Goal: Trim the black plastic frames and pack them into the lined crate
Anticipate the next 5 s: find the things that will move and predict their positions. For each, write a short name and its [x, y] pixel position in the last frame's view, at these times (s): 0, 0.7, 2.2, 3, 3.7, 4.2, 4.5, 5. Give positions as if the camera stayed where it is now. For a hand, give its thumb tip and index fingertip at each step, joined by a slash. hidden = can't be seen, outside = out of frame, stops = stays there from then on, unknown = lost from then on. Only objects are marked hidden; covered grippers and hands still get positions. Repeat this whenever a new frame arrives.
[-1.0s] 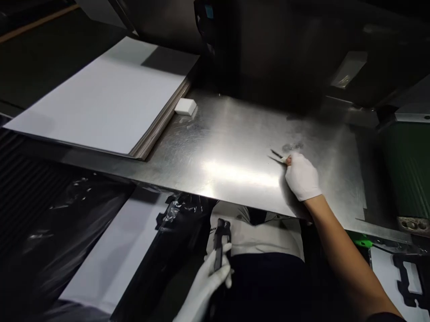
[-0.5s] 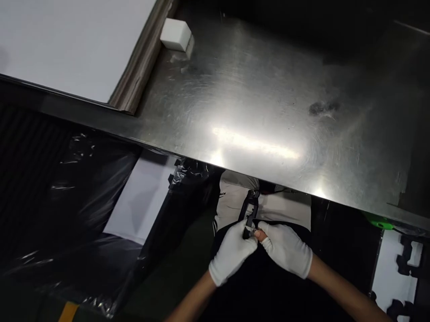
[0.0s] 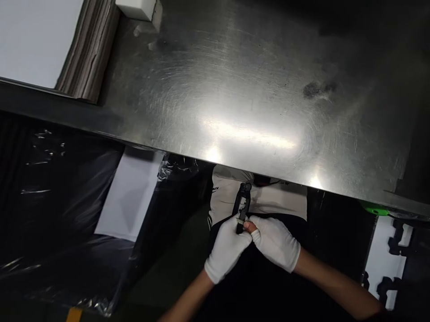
black plastic frame: [242, 207] [243, 206] [234, 211] [232, 212] [233, 211] [232, 213] [223, 214] [227, 214]
metal trimming knife: [246, 224] [247, 224] [258, 235] [256, 234] [257, 233] [259, 231] [270, 224] [253, 230]
left hand: [251, 231]/[250, 232] [251, 230]/[249, 234] [253, 231]/[243, 229] [253, 230]/[241, 234] [251, 230]/[239, 237] [251, 225]/[239, 234] [241, 223]/[232, 231] [245, 226]/[235, 234]
right hand: [246, 222]/[246, 232] [246, 222]/[247, 234] [259, 236]/[268, 249] [257, 236]/[264, 244] [257, 234]/[262, 247] [260, 230]/[265, 242] [268, 227]/[273, 238] [256, 231]/[261, 238]

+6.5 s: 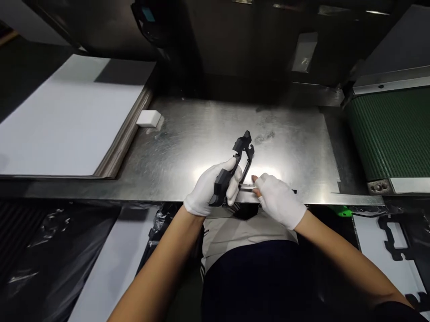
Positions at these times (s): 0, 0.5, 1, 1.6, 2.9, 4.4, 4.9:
black plastic frame: [234, 170] [241, 169] [241, 170] [226, 170] [228, 170] [414, 243] [395, 237]
metal trimming knife: [259, 189] [260, 184] [262, 183] [276, 159] stops
left hand: [237, 156]/[240, 179] [243, 157]/[244, 182] [243, 159]/[246, 181] [195, 168]/[200, 194] [204, 166]/[209, 193] unknown
right hand: [256, 187]/[255, 182] [256, 180]/[258, 180] [256, 180]/[259, 183] [258, 164]/[247, 173] [258, 162]/[252, 175] [384, 236]/[385, 242] unknown

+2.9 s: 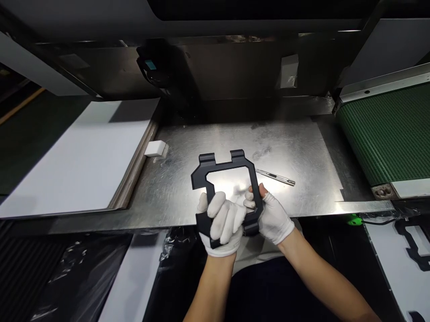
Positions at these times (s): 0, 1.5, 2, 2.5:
black plastic frame: [227, 192] outside [416, 243] [391, 237]
right hand: [256, 180]/[252, 192] [404, 242]/[407, 249] unknown

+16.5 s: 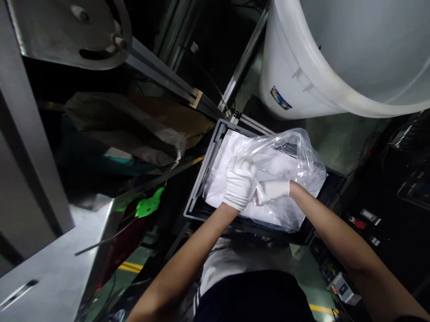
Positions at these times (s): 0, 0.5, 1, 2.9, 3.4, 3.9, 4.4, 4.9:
left hand: [256, 176]/[258, 169] [260, 206]/[258, 210] [259, 201]/[253, 210] [270, 184]/[273, 186] [265, 192]/[270, 187] [265, 191]/[265, 189] [275, 207]/[269, 197] [271, 199]/[271, 199]

